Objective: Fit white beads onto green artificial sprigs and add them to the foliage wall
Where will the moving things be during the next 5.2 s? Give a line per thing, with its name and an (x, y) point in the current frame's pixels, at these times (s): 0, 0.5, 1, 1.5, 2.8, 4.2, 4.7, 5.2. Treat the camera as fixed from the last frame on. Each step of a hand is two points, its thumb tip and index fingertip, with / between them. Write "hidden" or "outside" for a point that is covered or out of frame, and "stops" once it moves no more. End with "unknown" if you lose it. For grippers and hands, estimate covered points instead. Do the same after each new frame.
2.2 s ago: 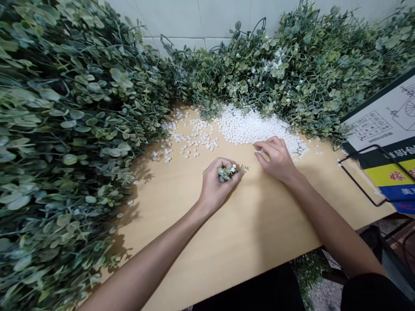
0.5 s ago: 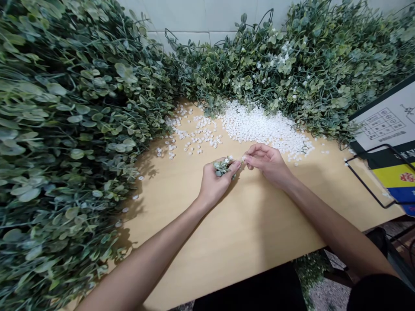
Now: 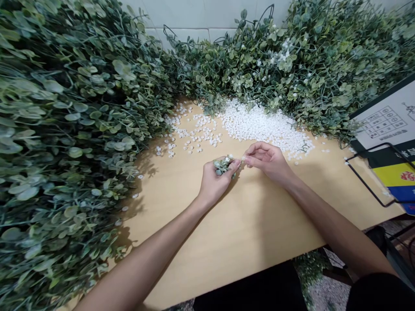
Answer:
right hand: (244, 163)/(249, 155) (244, 163)/(249, 155) (245, 164)/(248, 159) (245, 166)/(250, 160) (240, 167)/(250, 160) (242, 170)/(250, 161) (243, 168)/(250, 160) (242, 171)/(248, 164)

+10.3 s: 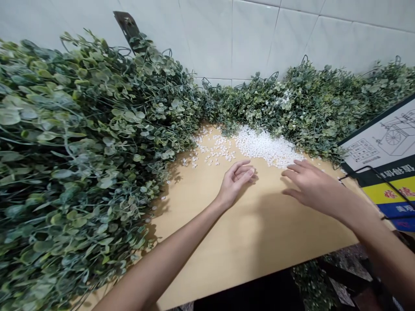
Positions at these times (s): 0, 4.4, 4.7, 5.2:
green artificial sprig: hidden (233, 127) (242, 116) (244, 135)
left hand: (253, 172)/(251, 163) (252, 171)/(250, 162) (252, 171)/(250, 163) (245, 165)/(231, 156)
right hand: (286, 190)/(285, 182) (237, 120)/(232, 121) (238, 101)/(237, 104) (253, 124)/(247, 125)

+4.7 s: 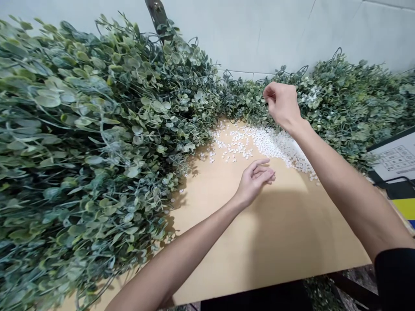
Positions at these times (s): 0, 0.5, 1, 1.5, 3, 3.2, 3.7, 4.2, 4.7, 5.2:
green artificial sprig: (265, 112) (271, 132) (254, 143) (278, 170) (274, 180) (273, 181) (273, 184) (274, 183) (274, 182) (275, 178)
small white bead: hidden hidden hidden hidden (285, 169) (283, 170) (281, 171) (278, 174) hidden hidden
left hand: (275, 171)/(270, 162) (266, 164)/(250, 153) (265, 163)/(255, 158) (275, 171)/(267, 163) (279, 177)/(272, 169) (278, 177)/(275, 172) (278, 175)/(275, 181) (277, 174)/(274, 182) (278, 174)/(274, 181) (277, 173)/(274, 175)
right hand: (263, 96)/(261, 99) (283, 121)/(276, 121) (268, 136)/(268, 134) (294, 166)/(290, 156) (288, 172)/(288, 167) (288, 172)/(287, 167) (284, 172)/(284, 170) (282, 175)/(282, 172) (296, 159)/(299, 155) (289, 164)/(284, 161)

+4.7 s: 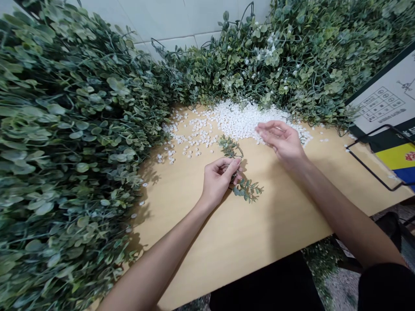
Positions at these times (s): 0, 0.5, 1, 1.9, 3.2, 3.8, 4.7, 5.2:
green artificial sprig: (239, 170) (239, 165) (239, 163) (237, 162) (236, 161) (239, 163) (237, 159) (234, 157)
small white bead: hidden hidden (260, 140) (241, 158) (232, 153) (227, 152) (233, 152) (228, 159)
left hand: (241, 160)/(241, 169) (240, 160)/(240, 161) (241, 160)/(239, 156) (240, 161)/(241, 166) (244, 164)/(239, 157) (237, 160)/(234, 162) (246, 166)/(231, 163) (250, 170)/(237, 170)
right hand: (260, 137)/(265, 131) (259, 144)/(252, 141) (264, 141)/(257, 143) (243, 160)/(249, 151) (265, 134)/(268, 130) (260, 143)/(254, 141) (256, 153)/(251, 155) (253, 155)/(251, 159)

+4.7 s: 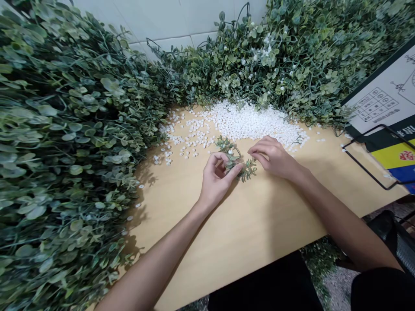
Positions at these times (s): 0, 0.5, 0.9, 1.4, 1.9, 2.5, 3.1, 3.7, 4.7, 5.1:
green artificial sprig: (234, 159) (231, 158) (230, 159) (229, 161) (229, 161) (229, 162) (229, 162) (229, 162) (226, 159) (228, 159)
small white bead: (230, 152) (225, 159) (213, 156) (216, 161) (217, 159) (221, 160) (225, 163) (229, 166) (221, 164) (221, 158)
small white bead: hidden hidden (247, 152) (244, 155) (245, 155) (242, 159) (243, 161) (244, 165) (228, 158) (228, 159)
left hand: (243, 167)/(228, 163) (248, 170)/(234, 170) (241, 165)/(227, 162) (240, 163)/(234, 152) (238, 162)/(238, 162) (237, 162)/(238, 168) (239, 164)/(241, 169) (244, 166)/(242, 170) (237, 163)/(231, 169) (252, 175)/(229, 164)
right hand: (254, 153)/(248, 156) (250, 156)/(248, 159) (249, 152)/(247, 153) (245, 156)/(246, 151) (247, 157)/(248, 151) (246, 162)/(247, 153) (245, 166)/(248, 156) (245, 170)/(249, 160) (264, 133)/(267, 131) (265, 142)/(260, 136)

